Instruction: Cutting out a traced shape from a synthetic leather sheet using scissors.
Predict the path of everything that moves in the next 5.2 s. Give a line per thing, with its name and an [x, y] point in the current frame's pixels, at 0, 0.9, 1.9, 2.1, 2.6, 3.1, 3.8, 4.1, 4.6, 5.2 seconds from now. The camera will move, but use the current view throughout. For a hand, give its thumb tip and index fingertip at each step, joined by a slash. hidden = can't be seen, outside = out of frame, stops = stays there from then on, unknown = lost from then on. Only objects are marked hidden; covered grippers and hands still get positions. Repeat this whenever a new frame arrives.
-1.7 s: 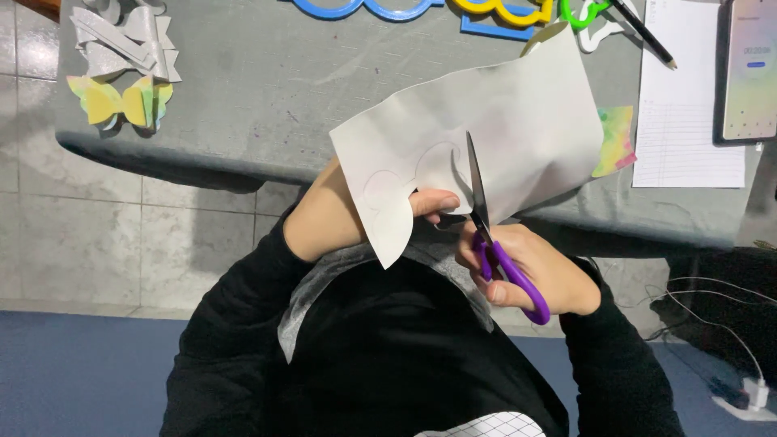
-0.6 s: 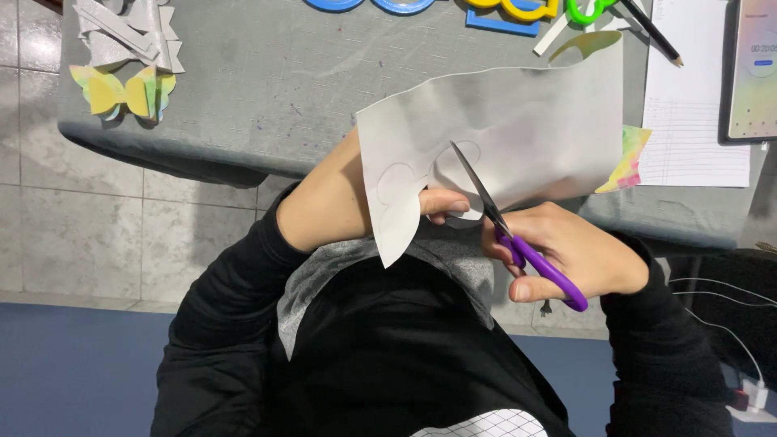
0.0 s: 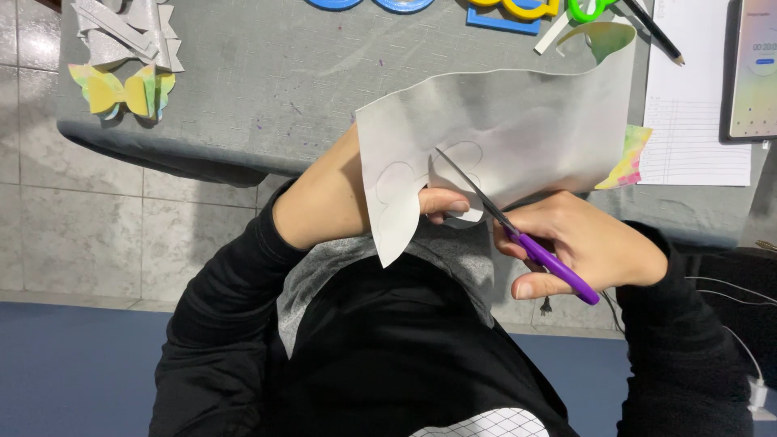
purple-handled scissors: [505, 223] [477, 222] [472, 224] [477, 224] [488, 221] [498, 225] [503, 219] [506, 221] [516, 209] [517, 203]
white-backed rainbow synthetic leather sheet: [492, 140] [477, 132] [476, 135] [480, 134] [485, 134] [496, 136] [504, 136] [509, 137] [517, 117] [517, 113]
left hand: [460, 196]/[453, 163] [459, 186]/[410, 185] [454, 193]/[419, 178] [456, 197]/[413, 190] [459, 195]/[431, 188] [458, 203]/[435, 200] [462, 205]/[426, 188] [461, 206]/[441, 175] [468, 191]/[453, 138] [465, 191]/[447, 138]
right hand: [508, 295]/[533, 257] [474, 286]/[451, 263] [467, 280]/[446, 266] [470, 283]/[456, 269] [486, 285]/[473, 261] [494, 292]/[493, 267] [505, 290]/[508, 256] [504, 293]/[524, 256] [511, 284]/[533, 248] [516, 280]/[535, 238]

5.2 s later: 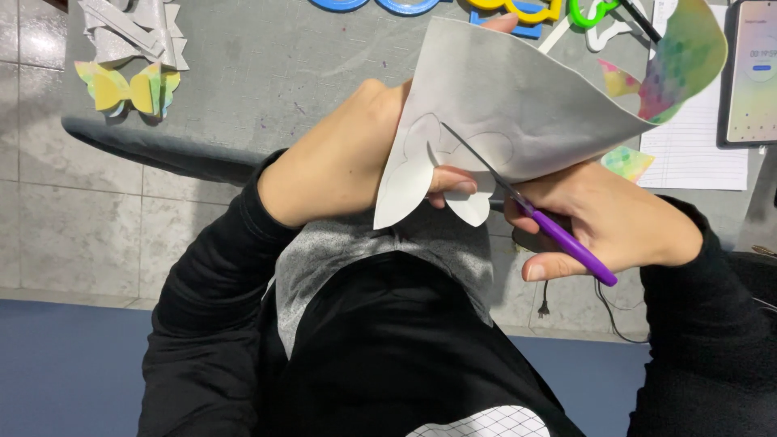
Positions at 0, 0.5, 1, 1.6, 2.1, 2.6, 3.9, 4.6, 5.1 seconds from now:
purple-handled scissors: [522, 203] [523, 199] [524, 197] [511, 193] [462, 196] [439, 215] [454, 207] [455, 209] [467, 201]
white-backed rainbow synthetic leather sheet: [524, 112] [523, 107] [525, 104] [495, 99] [468, 121] [456, 135] stops
left hand: [470, 190]/[454, 136] [472, 186]/[476, 76] [475, 184]/[463, 94] [447, 145]/[419, 88] [429, 174]/[423, 156] [416, 168]/[419, 140] [430, 177]/[427, 145] [423, 167]/[423, 129] [431, 169]/[434, 131]
right hand: [521, 280]/[540, 238] [524, 278]/[551, 237] [523, 274]/[556, 236] [506, 263]/[531, 234] [467, 257]/[426, 245] [454, 278]/[407, 263] [449, 258]/[414, 255] [440, 265]/[425, 263] [454, 267]/[430, 249]

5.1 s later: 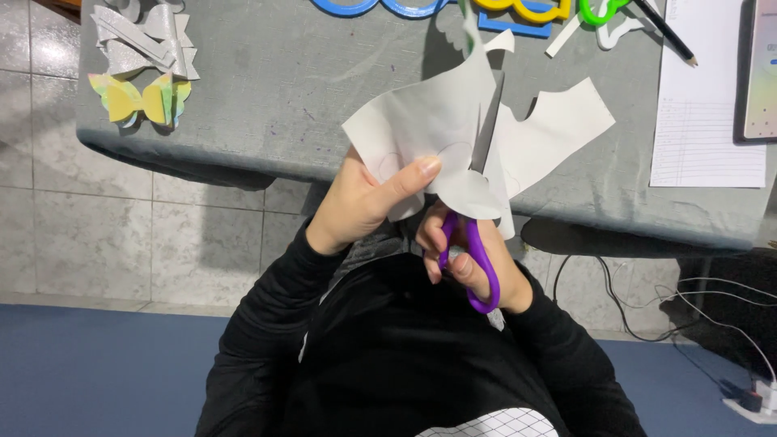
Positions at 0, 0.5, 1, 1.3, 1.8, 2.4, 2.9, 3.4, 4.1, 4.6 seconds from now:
purple-handled scissors: [469, 200] [463, 205] [467, 198] [462, 197] [474, 191] [468, 215] [478, 219] [489, 215] [499, 218] [501, 220]
white-backed rainbow synthetic leather sheet: [461, 131] [458, 128] [458, 124] [458, 128] [460, 123] [453, 152] [465, 154] [473, 152] [478, 147] [477, 144]
left hand: [433, 168]/[435, 130] [431, 138]/[438, 107] [436, 137]/[443, 113] [434, 113]/[410, 110] [437, 83]/[394, 100] [430, 156]/[455, 89] [435, 165]/[501, 89] [441, 169]/[524, 86] [444, 160]/[555, 90] [449, 164]/[560, 93]
right hand: [457, 266]/[433, 249] [469, 272]/[422, 259] [461, 264]/[428, 247] [447, 261]/[437, 245] [458, 262]/[450, 243] [458, 286]/[444, 270] [481, 294]/[456, 268] [486, 289]/[473, 271] [504, 295]/[482, 275] [503, 295]/[494, 277]

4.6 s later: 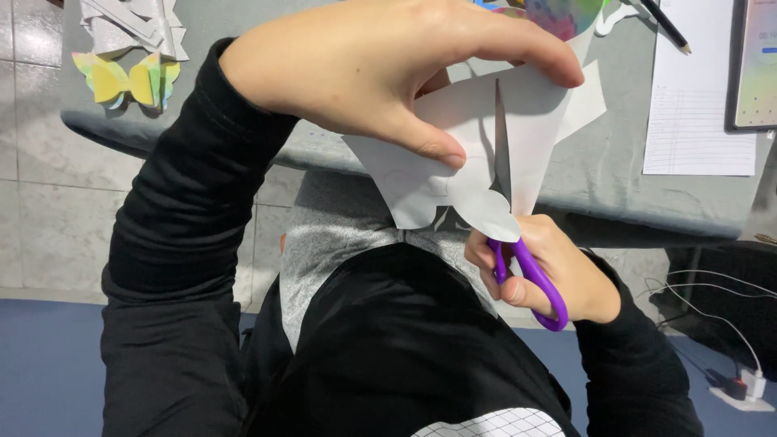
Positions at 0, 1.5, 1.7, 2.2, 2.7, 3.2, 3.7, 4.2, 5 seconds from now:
purple-handled scissors: [505, 212] [524, 211] [547, 203] [489, 148] [495, 153] [504, 155] [509, 165] [515, 171] [514, 162]
white-backed rainbow synthetic leather sheet: [483, 134] [489, 130] [510, 91] [471, 48] [464, 62] [475, 63] [486, 65] [494, 66] [506, 49]
left hand: [454, 154]/[573, 80] [474, 156]/[575, 73] [495, 15]/[505, 28] [489, 139]/[450, 177] [475, 109]/[440, 186] [475, 116]/[454, 171] [477, 128]/[415, 170] [485, 131]/[394, 171] [487, 129]/[497, 124]
right hand: [507, 291]/[495, 271] [514, 289]/[537, 262] [543, 278]/[514, 251] [424, 217]/[421, 197] [465, 236]/[451, 213] [480, 244]/[475, 220] [486, 250]/[491, 226] [493, 257]/[501, 235] [480, 246]/[481, 222]

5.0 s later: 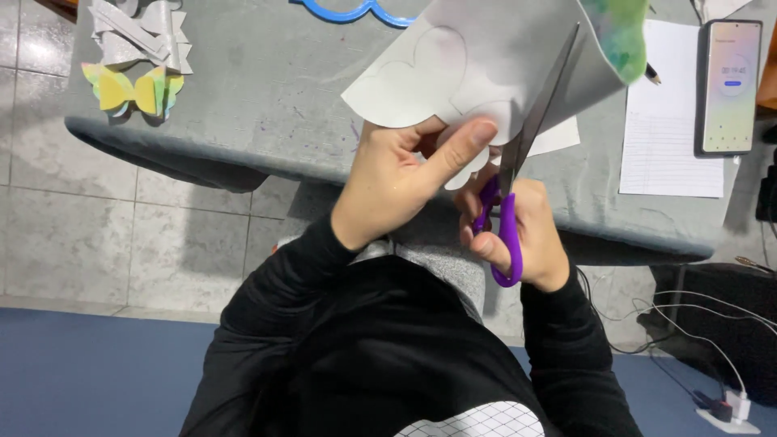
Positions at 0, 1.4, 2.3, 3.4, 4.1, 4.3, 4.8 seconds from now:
purple-handled scissors: [510, 168] [526, 174] [525, 178] [537, 182] [542, 192] [544, 194] [542, 184]
white-backed rainbow synthetic leather sheet: [504, 63] [540, 74] [573, 67] [584, 85] [583, 88] [582, 90] [588, 94]
left hand: [486, 135]/[494, 132] [495, 129]/[439, 162] [517, 127]/[502, 164] [513, 132]/[492, 168] [508, 140]/[477, 180] [512, 143]/[474, 181] [511, 134]/[511, 147]
right hand: [478, 245]/[478, 225] [497, 250]/[510, 238] [476, 241]/[482, 227] [505, 254]/[517, 236] [510, 260]/[533, 249] [514, 265]/[546, 249] [525, 262]/[520, 224]

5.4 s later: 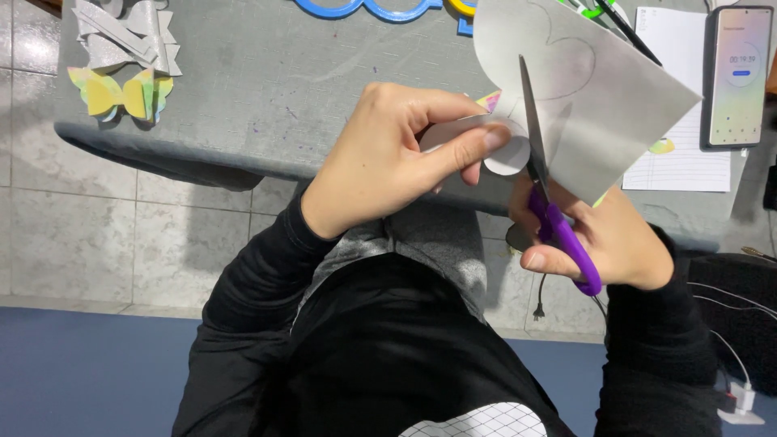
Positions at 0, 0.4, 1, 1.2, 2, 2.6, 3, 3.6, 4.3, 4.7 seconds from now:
purple-handled scissors: [541, 187] [546, 188] [549, 185] [549, 185] [547, 188] [548, 187] [536, 177] [496, 183] [506, 179] [516, 177]
white-backed rainbow synthetic leather sheet: [583, 95] [586, 98] [580, 116] [575, 120] [563, 141] [560, 137] [559, 133] [533, 120] [538, 138] [538, 138]
left hand: [504, 134]/[476, 176] [505, 139]/[480, 173] [511, 144]/[480, 180] [510, 148]/[473, 187] [516, 161]/[490, 185] [516, 160]/[486, 189] [492, 125]/[477, 135] [472, 147]/[470, 150] [462, 143]/[465, 141] [467, 139]/[463, 136]
right hand: [517, 262]/[532, 236] [531, 268]/[551, 239] [533, 267]/[556, 234] [535, 266]/[556, 231] [543, 268]/[562, 229] [543, 265]/[565, 229] [538, 259]/[550, 233] [470, 247]/[476, 225] [495, 239]/[508, 216] [500, 236]/[529, 224]

